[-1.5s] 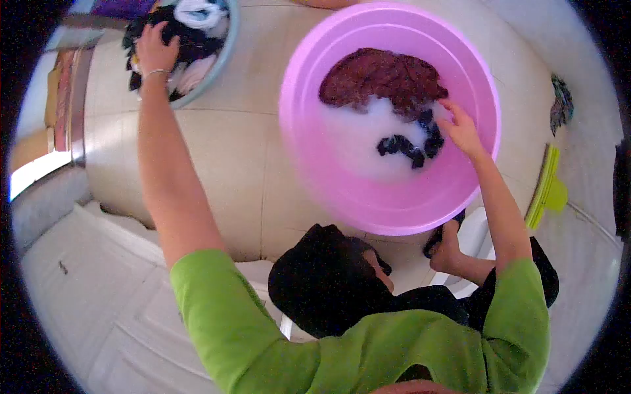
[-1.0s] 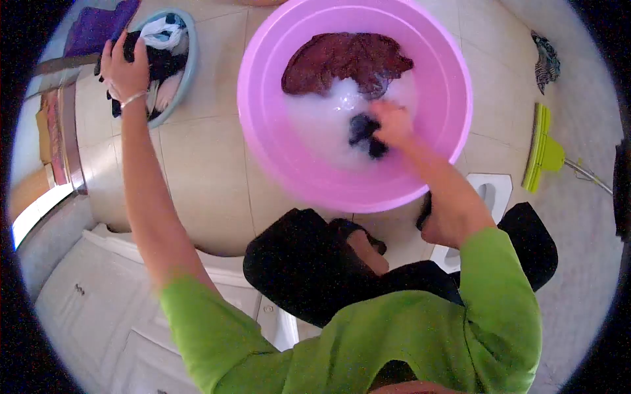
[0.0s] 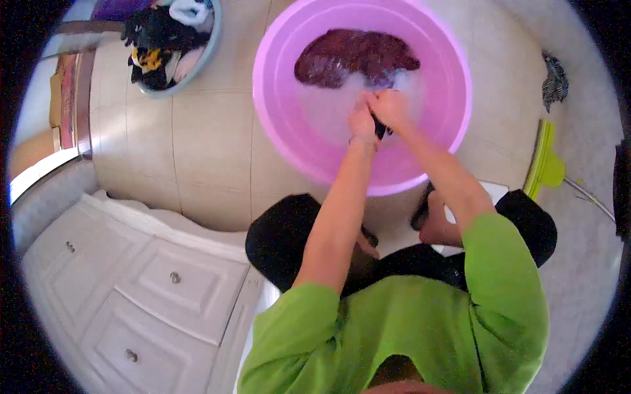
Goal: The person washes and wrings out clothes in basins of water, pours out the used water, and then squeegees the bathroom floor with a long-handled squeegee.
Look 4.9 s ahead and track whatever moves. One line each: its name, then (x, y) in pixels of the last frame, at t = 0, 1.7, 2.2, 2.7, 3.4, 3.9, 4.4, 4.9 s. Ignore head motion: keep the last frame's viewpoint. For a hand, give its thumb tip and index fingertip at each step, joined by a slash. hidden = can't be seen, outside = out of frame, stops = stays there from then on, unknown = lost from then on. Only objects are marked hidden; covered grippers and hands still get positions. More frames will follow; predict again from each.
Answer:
maroon garment: (357, 56) hidden hidden (391, 16) (343, 22) (334, 11) outside (354, 82)

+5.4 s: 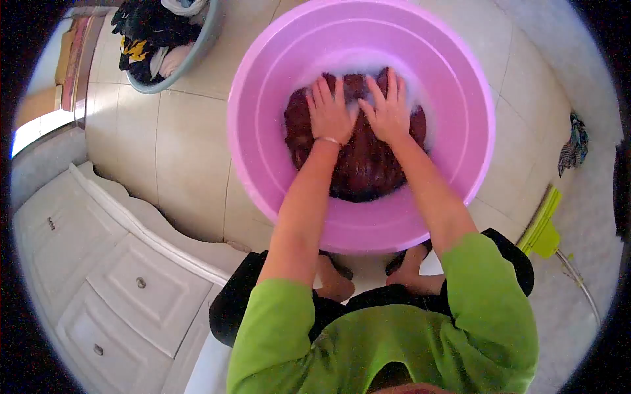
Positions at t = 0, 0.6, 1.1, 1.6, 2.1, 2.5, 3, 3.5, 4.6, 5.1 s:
maroon garment: (357, 143) (356, 115) (319, 126) (333, 129) (330, 173) (346, 87) (317, 125) (324, 124) (337, 138) (365, 142)
left hand: (354, 104)/(337, 78) (317, 77)/(322, 64) (349, 110)/(367, 108) (362, 101)/(387, 100) (439, 253)/(378, 157) (409, 121)/(385, 84) (346, 122)/(353, 107) (353, 121)/(376, 113) (365, 128)/(365, 118) (391, 137)/(387, 128)
right hand: (363, 100)/(370, 77) (382, 88)/(387, 55) (323, 124)/(348, 126) (374, 106)/(392, 99) (466, 104)/(498, 34) unknown

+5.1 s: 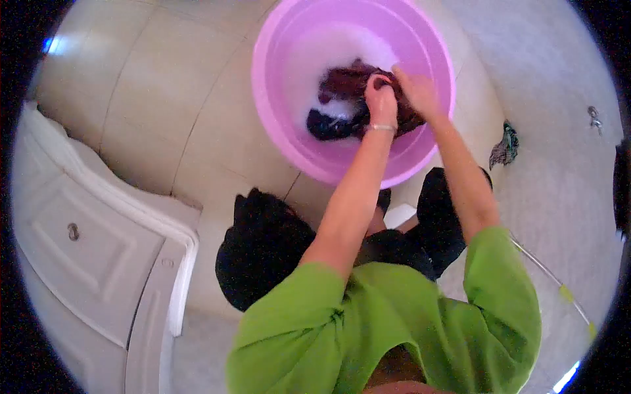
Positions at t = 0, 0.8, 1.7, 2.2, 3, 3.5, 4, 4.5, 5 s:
maroon garment: (363, 91) (385, 98) (409, 21) (358, 64) (380, 41) (427, 71) (436, 90) (445, 97) (450, 91)
left hand: (389, 88)/(387, 81) (374, 84)/(377, 79) outside (347, 72)/(350, 50) (351, 12)/(333, 29) (373, 64)/(385, 60) (397, 79)/(411, 73) (392, 43)/(406, 50) (469, 104)/(479, 93)
right hand: (390, 84)/(401, 90) (365, 129)/(373, 128) (424, 76)/(415, 54) (360, 72)/(367, 48) (392, 24)/(389, 11) (478, 54)/(457, 44) (476, 81)/(458, 49) (495, 109)/(481, 92) (431, 70)/(418, 64)

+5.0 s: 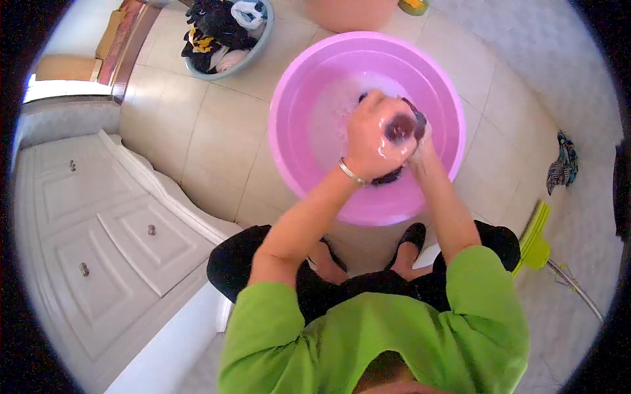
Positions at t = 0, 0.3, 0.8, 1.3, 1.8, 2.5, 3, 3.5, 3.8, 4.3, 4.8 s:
large pink plastic basin: (367, 128) (367, 128) (367, 128) (367, 128) (367, 128) (367, 128) (367, 128) (369, 130) (390, 136) (405, 126) (412, 132)
maroon garment: (402, 126) (407, 149) (392, 174) (385, 128) (200, 62) (201, 49) (201, 55) stops
small dark cloth: (386, 176) (386, 176) (386, 176) (386, 176) (386, 176) (386, 176) (374, 134) (403, 120) (409, 71) (400, 189) hidden
left hand: (409, 134)/(409, 121) (420, 197)/(423, 190) (410, 219)/(413, 211) (374, 136)/(334, 93) (172, 52)/(186, 45) (211, 55)/(187, 54) (216, 66)/(211, 62) (274, 89)/(286, 100) (307, 106)/(317, 115) (341, 97)/(336, 94) (352, 136)/(342, 125)
right hand: (403, 107)/(391, 105) (378, 118)/(386, 125) (365, 150)/(384, 150) (384, 101)/(371, 108) (400, 117)/(402, 122) (390, 138)/(407, 104) (395, 133)/(398, 122) (417, 98)/(428, 99) (385, 56)/(393, 60) (398, 206)/(396, 199) (435, 99)/(443, 93)

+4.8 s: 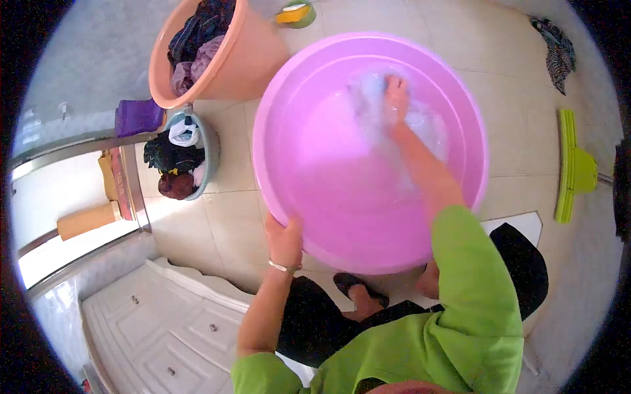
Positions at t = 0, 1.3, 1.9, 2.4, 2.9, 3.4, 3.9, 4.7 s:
large pink plastic basin: (370, 153) (388, 134) (392, 123) (432, 95) (462, 72) (456, 78) stops
small dark cloth: hidden (439, 62) (319, 186) (440, 98) (448, 91) (461, 96) (462, 93) (454, 102)
left hand: (297, 213)/(290, 202) (296, 170)/(288, 156) (291, 141)/(294, 141) (334, 69)/(331, 72) (380, 42)/(378, 51) (372, 87)/(369, 98) (360, 61)/(359, 70) (366, 54)/(365, 62)
right hand: (380, 95)/(385, 81) (436, 76)/(432, 66) (316, 191)/(314, 177) (443, 80)/(440, 67) (458, 107)/(446, 88) (476, 86)/(476, 77) (462, 94)/(478, 80) (464, 99)/(470, 84)

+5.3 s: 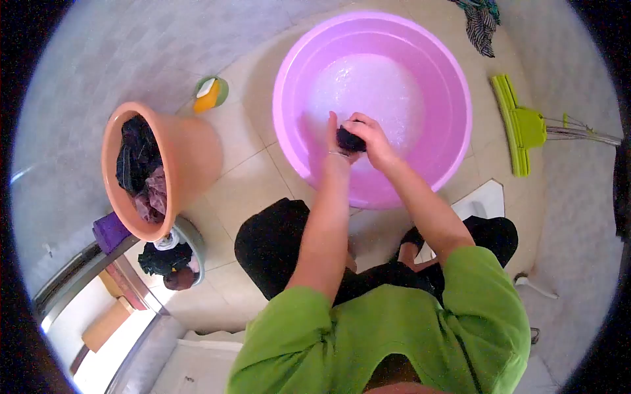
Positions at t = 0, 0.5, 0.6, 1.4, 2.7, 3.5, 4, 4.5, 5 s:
large pink plastic basin: (372, 109) (372, 109) (372, 109) (372, 109) (372, 109) (372, 109) (365, 112) (378, 73) (469, 26)
small dark cloth: (351, 138) (351, 132) (354, 136) (346, 155) (220, 82) (196, 81) (180, 83) (180, 83) hidden
left hand: (338, 111)/(359, 114) (357, 103)/(368, 90) (352, 104)/(366, 91) (358, 103)/(376, 102) (199, 72)/(208, 71) (222, 80)/(216, 87) (280, 93)/(281, 88) (264, 5)/(269, 7) outside
right hand: (349, 128)/(348, 131) (354, 103)/(350, 83) (354, 103)/(348, 84) (350, 124)/(360, 120) (418, 73)/(404, 62) (487, 111)/(488, 109) (461, 124)/(463, 134) (481, 101)/(482, 82) (513, 47)/(504, 35)

